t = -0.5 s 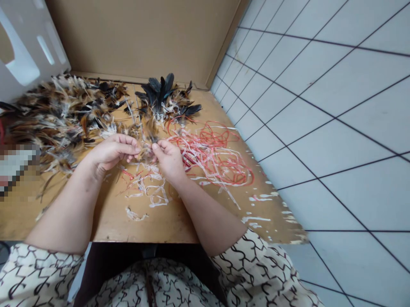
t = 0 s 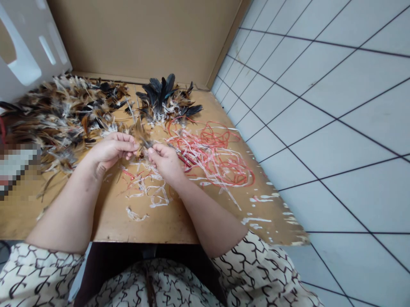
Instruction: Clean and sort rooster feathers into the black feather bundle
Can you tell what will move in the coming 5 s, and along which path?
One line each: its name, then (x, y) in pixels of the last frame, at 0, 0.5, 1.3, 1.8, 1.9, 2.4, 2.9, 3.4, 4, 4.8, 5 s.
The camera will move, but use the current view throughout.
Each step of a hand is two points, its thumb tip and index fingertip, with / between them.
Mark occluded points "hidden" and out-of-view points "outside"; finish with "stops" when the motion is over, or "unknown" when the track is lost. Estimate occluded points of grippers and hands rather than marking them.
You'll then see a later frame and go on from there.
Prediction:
small bunch of brown rooster feathers: (143, 137) (160, 134) (148, 135) (152, 134) (152, 134) (150, 135) (149, 137) (150, 137) (152, 136) (152, 133) (152, 132)
left hand: (141, 149)/(137, 147) (146, 146)/(141, 144) (153, 149)/(146, 147) (115, 144)/(112, 146) (117, 153)/(112, 153) (126, 142)/(122, 143) (143, 144)/(139, 146) (143, 144)/(144, 145) (147, 142)/(143, 146) (149, 148)/(147, 152) (150, 147)/(147, 148)
right hand: (146, 149)/(150, 158) (154, 144)/(154, 149) (143, 148)/(147, 156) (148, 145)/(150, 154) (147, 145)/(150, 154) (147, 146)/(147, 154) (143, 147)/(145, 156) (143, 149)/(146, 155) (144, 148)/(147, 155) (146, 145)/(149, 153) (147, 146)/(148, 153)

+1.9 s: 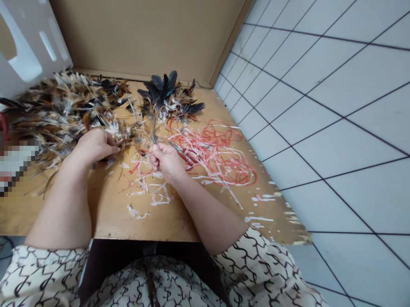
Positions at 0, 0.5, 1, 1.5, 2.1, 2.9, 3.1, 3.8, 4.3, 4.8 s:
left hand: (118, 150)/(113, 151) (128, 140)/(123, 141) (145, 142)/(141, 144) (145, 142)/(145, 143) (148, 139)/(145, 144) (151, 146)/(148, 150) (152, 145)/(148, 145) (157, 147)/(148, 147) (157, 144)/(148, 139) (150, 140)/(146, 140)

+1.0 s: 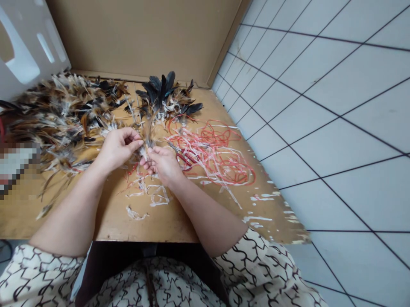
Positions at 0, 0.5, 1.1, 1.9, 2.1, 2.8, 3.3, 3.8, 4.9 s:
small bunch of brown rooster feathers: (149, 136) (150, 136) (152, 134) (152, 131) (152, 131) (153, 132) (157, 132) stops
left hand: (143, 143)/(139, 145) (143, 143)/(144, 144) (147, 140)/(143, 144) (150, 147)/(147, 150) (150, 146)/(147, 146) (156, 148)/(147, 148) (156, 144)/(147, 140) (149, 141)/(144, 141) (149, 144)/(143, 146)
right hand: (143, 146)/(145, 154) (143, 148)/(146, 153) (144, 147)/(148, 154) (146, 144)/(149, 152) (147, 144)/(148, 152) (146, 146)/(146, 152) (148, 143)/(148, 148) (152, 141)/(153, 149) (151, 141)/(152, 148)

